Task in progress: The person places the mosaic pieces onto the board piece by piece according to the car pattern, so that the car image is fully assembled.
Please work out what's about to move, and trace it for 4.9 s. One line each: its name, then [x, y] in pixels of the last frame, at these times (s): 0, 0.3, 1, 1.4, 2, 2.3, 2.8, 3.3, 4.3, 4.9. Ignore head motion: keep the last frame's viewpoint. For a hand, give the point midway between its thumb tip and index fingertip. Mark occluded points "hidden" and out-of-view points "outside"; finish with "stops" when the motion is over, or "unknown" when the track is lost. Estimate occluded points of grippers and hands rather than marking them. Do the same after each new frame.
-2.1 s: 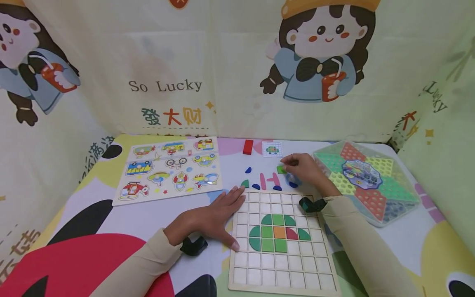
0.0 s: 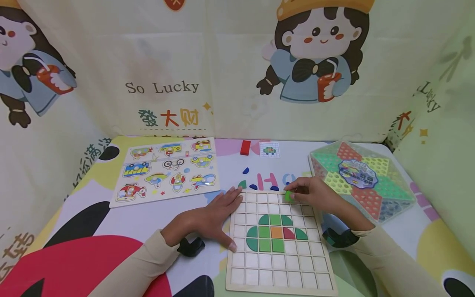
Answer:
light green square tile: [287, 196] [288, 205] [283, 228] [281, 236] [287, 244] stops
right hand: [289, 195] [290, 205] [282, 229] [279, 236] [284, 243] [286, 246] [284, 240] [283, 217] [258, 188] [247, 180]

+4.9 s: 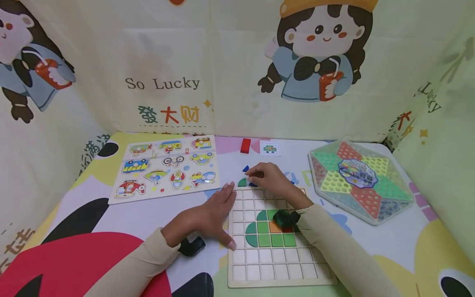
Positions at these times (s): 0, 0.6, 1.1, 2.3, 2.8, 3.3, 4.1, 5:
dark green quarter-circle tile: [242, 182] [242, 182] [245, 181] [266, 186] [273, 206] [288, 226] [299, 241] [300, 242]
right hand: [247, 178] [242, 181] [244, 183] [265, 186] [272, 207] [287, 226] [299, 242] [295, 230]

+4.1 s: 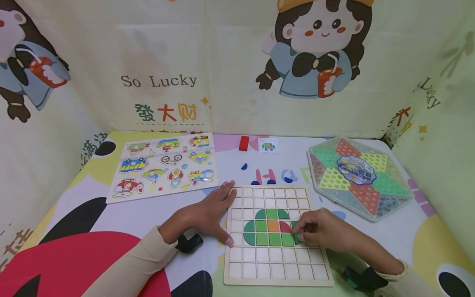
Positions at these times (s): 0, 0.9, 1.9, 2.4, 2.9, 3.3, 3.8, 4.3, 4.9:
blue semicircle tile: [288, 180] [288, 180] [288, 180] [288, 180] [287, 179] [289, 179] [290, 194] [290, 211] [287, 239]
right hand: [297, 240] [293, 228] [291, 180] [289, 180] [288, 180] [290, 181] [290, 195] [289, 213] [285, 242]

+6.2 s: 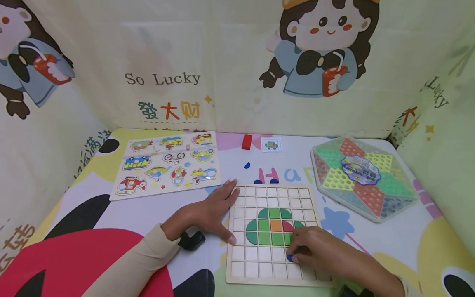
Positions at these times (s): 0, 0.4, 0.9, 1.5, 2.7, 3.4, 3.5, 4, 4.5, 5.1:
blue semicircle tile: [274, 181] [274, 181] [274, 181] [274, 181] [274, 181] [275, 181] [276, 181] [285, 180] [287, 201] [288, 233]
right hand: [289, 262] [287, 252] [283, 221] [280, 193] [273, 182] [276, 182] [277, 181] [286, 183] [289, 203] [288, 236]

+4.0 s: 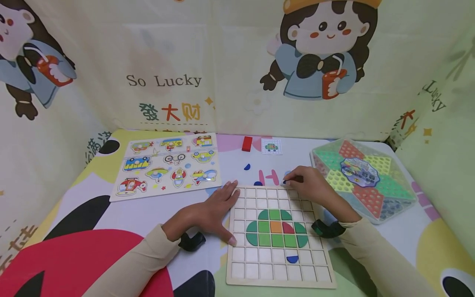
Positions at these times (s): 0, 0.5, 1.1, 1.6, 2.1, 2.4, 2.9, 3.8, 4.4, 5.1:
blue semicircle tile: [285, 181] [287, 202] [289, 234] [289, 253] stops
right hand: [286, 184] [289, 204] [289, 237] [289, 255] [287, 254] [288, 254] [276, 223] [261, 183] [255, 182] [256, 181]

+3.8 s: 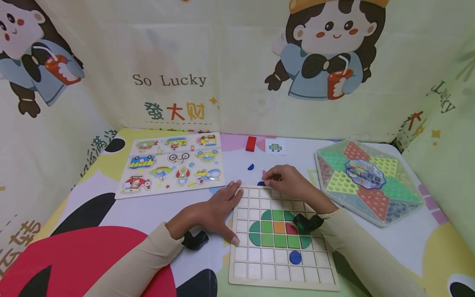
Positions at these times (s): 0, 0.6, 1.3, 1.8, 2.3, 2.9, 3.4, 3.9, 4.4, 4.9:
blue semicircle tile: [261, 183] [261, 183] [262, 181] [264, 175] [263, 178] [264, 196] [267, 215] [266, 239] [266, 257] [265, 256]
right hand: [265, 183] [259, 182] [260, 181] [260, 176] [260, 179] [262, 198] [265, 217] [263, 242] [263, 262] [262, 260]

